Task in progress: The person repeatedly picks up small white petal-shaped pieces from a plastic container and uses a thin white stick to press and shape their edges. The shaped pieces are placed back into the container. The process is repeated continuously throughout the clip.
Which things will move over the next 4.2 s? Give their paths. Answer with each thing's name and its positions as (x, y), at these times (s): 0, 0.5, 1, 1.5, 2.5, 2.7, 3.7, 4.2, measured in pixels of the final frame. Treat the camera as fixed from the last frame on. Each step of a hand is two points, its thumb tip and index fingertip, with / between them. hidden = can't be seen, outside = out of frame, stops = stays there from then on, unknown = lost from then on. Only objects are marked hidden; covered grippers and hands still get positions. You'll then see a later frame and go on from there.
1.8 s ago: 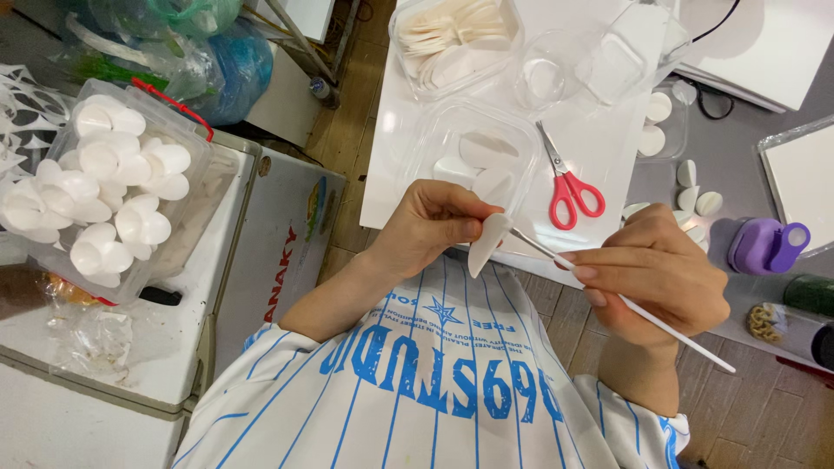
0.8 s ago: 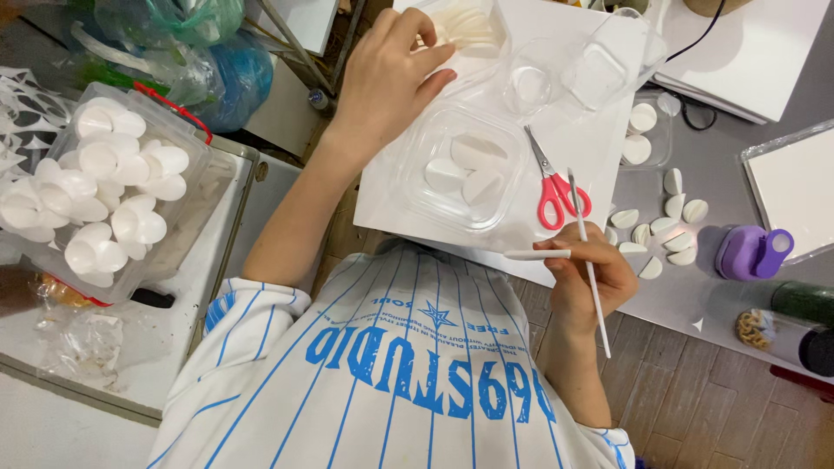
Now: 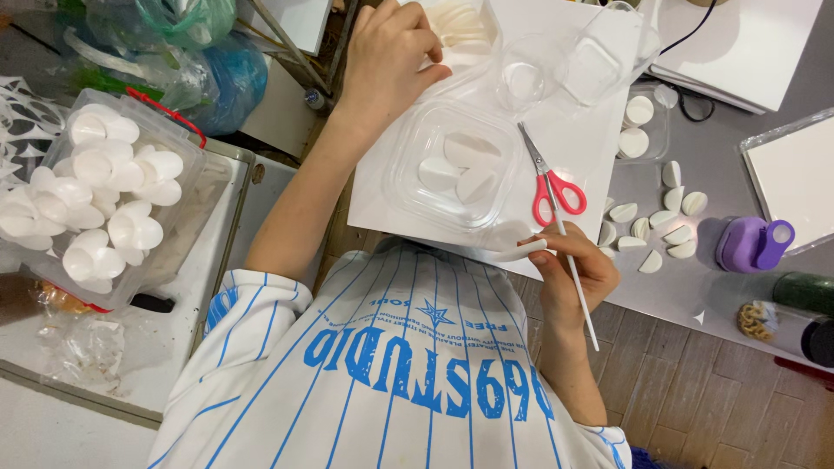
thin white brush stick: (571, 262) (571, 257) (561, 220) (568, 220) (562, 222) (559, 221) (564, 234) (570, 221)
folded white paper petal stack: (517, 249) (519, 244) (503, 200) (505, 203) (511, 197) (506, 209) (503, 232) (516, 222)
thin white paper petal: hidden (465, 43) (504, 149) (509, 183) (512, 192) (506, 207) hidden hidden
left hand: (447, 72)/(432, 63) (449, 35)/(451, 22) (487, 147)/(496, 139) (491, 183)/(479, 180) (496, 203)/(496, 190) (498, 215)/(500, 191) (499, 212)/(504, 197) (509, 246)/(526, 190)
right hand: (531, 247)/(538, 238) (535, 243)/(544, 235) (519, 208)/(533, 196) (521, 204)/(539, 196) (509, 201)/(526, 201) (498, 218)/(522, 217) (515, 224)/(523, 217) (526, 236)/(544, 214)

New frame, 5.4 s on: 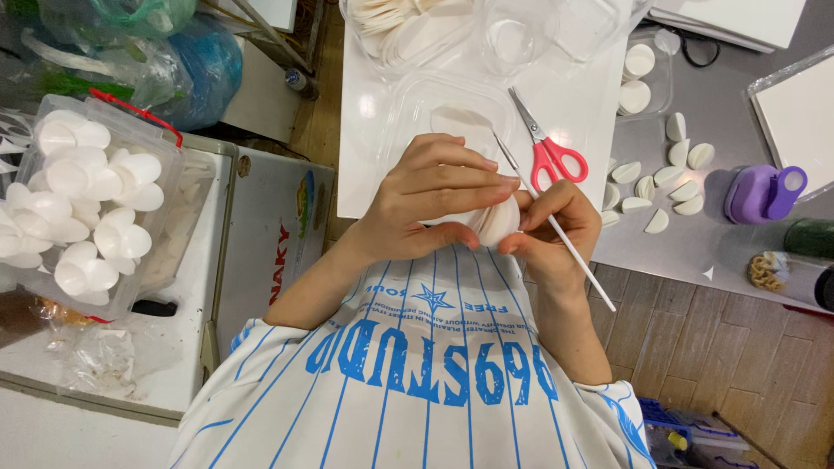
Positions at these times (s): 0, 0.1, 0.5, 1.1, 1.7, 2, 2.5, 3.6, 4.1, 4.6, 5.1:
thin white brush stick: (554, 221) (553, 220) (550, 217) (642, 232) (647, 236) (716, 207) (646, 194) (610, 195) (605, 194) (592, 201) (558, 200)
folded white paper petal stack: (498, 219) (497, 221) (495, 218) (585, 185) (627, 234) (597, 227) (597, 227) hidden hidden hidden hidden
left hand: (476, 253)/(503, 205) (474, 248)/(501, 207) (483, 267)/(503, 203) (494, 240)/(497, 169) (393, 126)/(384, 89) (400, 66)/(395, 33) (414, 87)/(394, 31) (398, 49)/(392, 44) (398, 57)/(409, 51) (436, 122)/(411, 109) (436, 144)/(444, 114)
right hand: (506, 244)/(535, 225) (508, 243)/(535, 224) (506, 236)/(531, 222) (592, 205)/(625, 205) (638, 209)/(651, 223) (718, 191)/(706, 180) (641, 177)/(630, 164) (604, 179)/(590, 165) (598, 174)/(584, 166) (567, 176)/(567, 161) (523, 185)/(531, 174)

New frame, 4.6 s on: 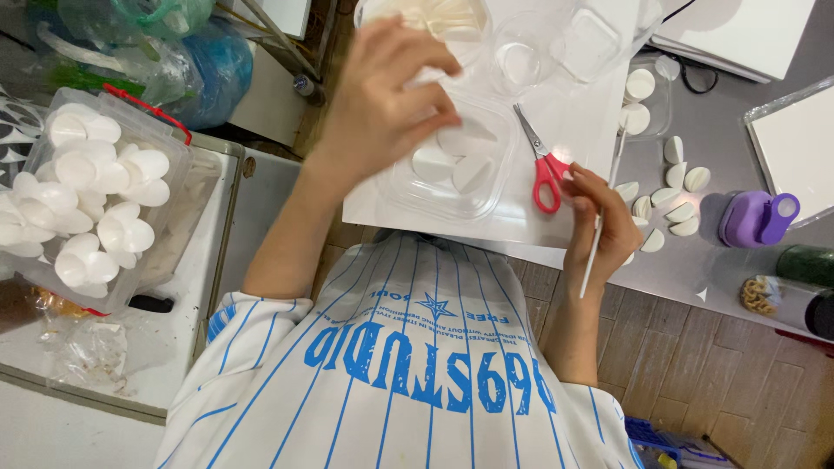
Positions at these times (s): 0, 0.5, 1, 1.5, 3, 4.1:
thin white brush stick: (602, 212) (567, 211) (562, 211) (573, 204) (551, 199) (549, 203)
folded white paper petal stack: hidden (516, 193) (514, 193) (512, 195) (491, 192) (512, 204)
left hand: (454, 129)/(431, 115) (451, 151)/(461, 122) (450, 142)/(445, 145) (456, 149)/(451, 149) (491, 181)/(504, 136) (477, 228)/(490, 218)
right hand: (578, 187)/(578, 172) (533, 194)/(542, 184) (528, 196)/(537, 187) (522, 198)/(543, 196) (502, 226)/(527, 198) (541, 212)/(533, 185)

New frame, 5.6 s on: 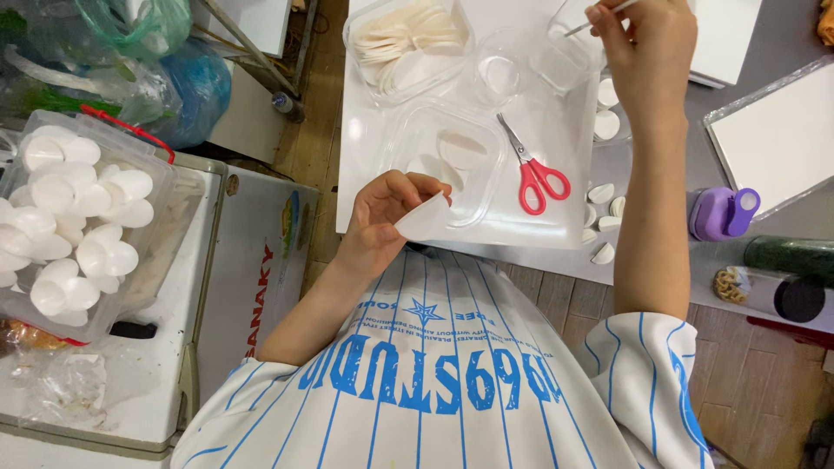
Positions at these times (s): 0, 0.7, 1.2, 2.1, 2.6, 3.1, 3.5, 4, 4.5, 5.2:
thin white brush stick: (623, 7) (608, 271) (631, 267) (629, 22) (611, 222) (585, 243) (580, 242) (543, 229) (572, 230) (560, 225)
folded white paper petal stack: (425, 219) (467, 243) (466, 242) (463, 217) (462, 203) (471, 218) (478, 228) (485, 241) (527, 213) (516, 207)
left hand: (398, 233)/(415, 204) (431, 249)/(449, 231) (432, 247)/(449, 229) (443, 222)/(460, 143) (443, 202)/(482, 147) (447, 189)/(494, 158) (449, 200)/(491, 159) (471, 259)/(489, 213) (414, 174)/(420, 158) (418, 116)/(394, 57)
right hand: (598, 7)/(601, 17) (583, 293)/(553, 257) (580, 278)/(562, 241) (610, 23)/(614, 30) (543, 205)/(542, 190) (509, 228)/(512, 214) (516, 227)/(512, 216) (510, 233)/(515, 226) (542, 214)/(547, 215) (531, 208)/(536, 209)

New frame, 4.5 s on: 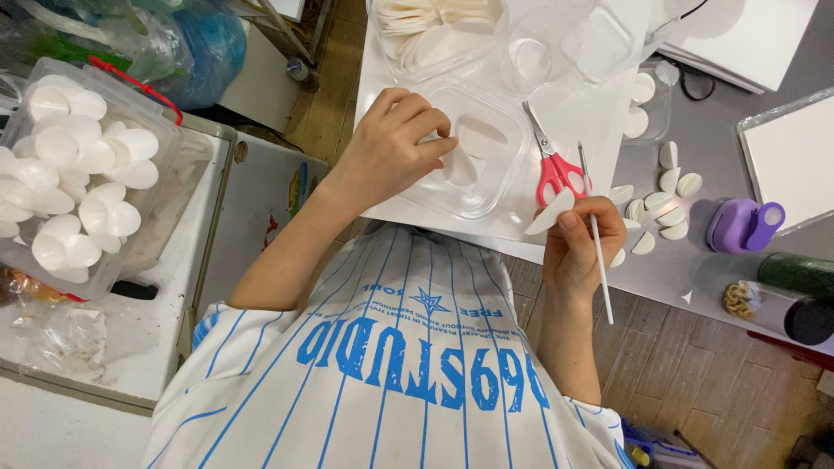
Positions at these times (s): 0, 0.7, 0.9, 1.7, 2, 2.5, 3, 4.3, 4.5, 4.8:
thin white brush stick: (596, 234) (581, 228) stops
folded white paper petal stack: (550, 212) (538, 205) (539, 202) (532, 204) (532, 204) (532, 206) (533, 207) (517, 198) stops
thin white paper petal: hidden hidden hidden hidden hidden hidden (473, 11) (515, 186) stops
left hand: (438, 159)/(447, 144) (449, 98)/(432, 32) (453, 107)/(436, 35) (454, 104)/(437, 38) (456, 85)/(436, 62) (463, 41)/(440, 37) (460, 24)/outside (500, 199)/(480, 201) stops
right hand: (566, 215)/(570, 217) (554, 207)/(558, 209) (553, 206)/(557, 206) (547, 207)/(551, 207) (547, 207)/(552, 207) (547, 208)/(551, 209) (549, 210)/(553, 210) (529, 195)/(542, 200) stops

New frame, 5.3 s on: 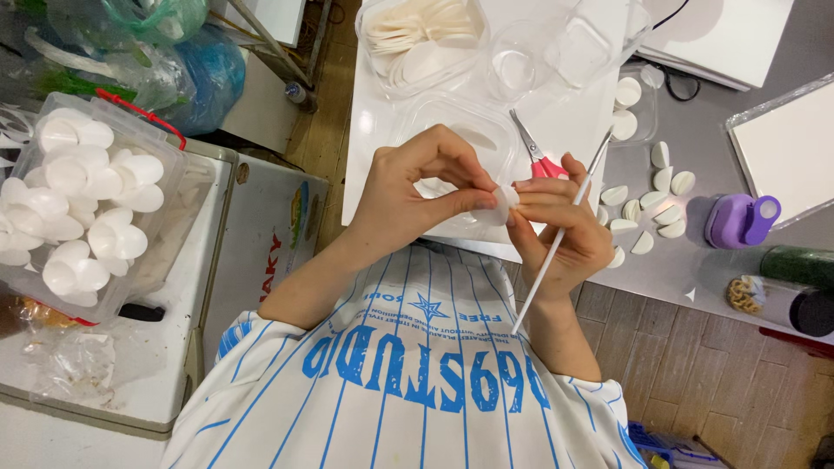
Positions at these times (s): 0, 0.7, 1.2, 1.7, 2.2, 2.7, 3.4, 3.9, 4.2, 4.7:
thin white brush stick: (562, 232) (532, 241) (583, 223) (582, 221) (569, 220) (559, 219) (556, 218) (556, 219) (554, 220) (562, 220)
folded white paper petal stack: (504, 203) (482, 229) (536, 210) (530, 206) (525, 206) (518, 202) (515, 202) (514, 201) (509, 195) (503, 197)
left hand: (492, 199)/(478, 172) (482, 236)/(461, 216) (453, 179)/(464, 161) (448, 176)/(453, 165) (449, 171)/(453, 160) (455, 169)/(445, 165) (457, 169)/(451, 167) (458, 175)/(454, 178) (465, 174)/(464, 174) (431, 168)/(434, 139)
right hand: (508, 208)/(522, 210) (491, 221)/(498, 223) (555, 198)/(567, 191) (551, 191)/(561, 186) (536, 194)/(541, 188) (526, 194)/(532, 188) (523, 194)/(527, 190) (523, 195)/(528, 190) (507, 201)/(523, 187) (525, 198)/(532, 190)

